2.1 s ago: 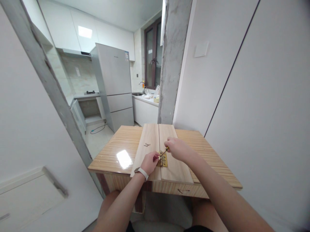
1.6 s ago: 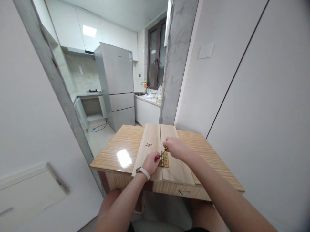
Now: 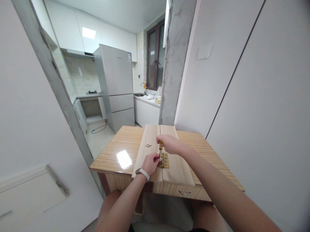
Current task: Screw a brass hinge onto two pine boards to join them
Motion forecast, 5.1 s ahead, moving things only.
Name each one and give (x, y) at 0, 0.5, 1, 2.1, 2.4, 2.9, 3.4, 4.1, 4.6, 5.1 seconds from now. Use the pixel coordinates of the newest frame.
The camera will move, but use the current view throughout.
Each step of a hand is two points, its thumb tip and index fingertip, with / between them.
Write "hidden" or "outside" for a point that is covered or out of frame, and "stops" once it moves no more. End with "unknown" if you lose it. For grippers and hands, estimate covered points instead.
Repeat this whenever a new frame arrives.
left hand: (160, 159)/(161, 160) (160, 159)/(162, 160) (163, 156)/(160, 147) (162, 143)/(162, 137) (162, 142)/(164, 137) stops
right hand: (162, 145)/(159, 145) (158, 146)/(161, 144) (160, 144)/(160, 143) (159, 172)/(157, 160) (159, 172)/(157, 160) (159, 173)/(157, 160) (160, 171)/(157, 160) stops

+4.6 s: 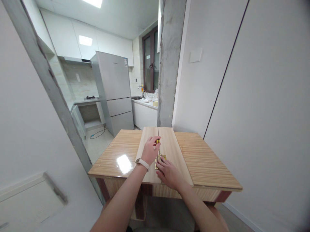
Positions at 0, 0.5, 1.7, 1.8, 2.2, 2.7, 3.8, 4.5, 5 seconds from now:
right hand: (158, 172)/(155, 163) (158, 172)/(154, 163) (158, 172)/(154, 164) (158, 172)/(155, 166) (159, 169)/(159, 158) stops

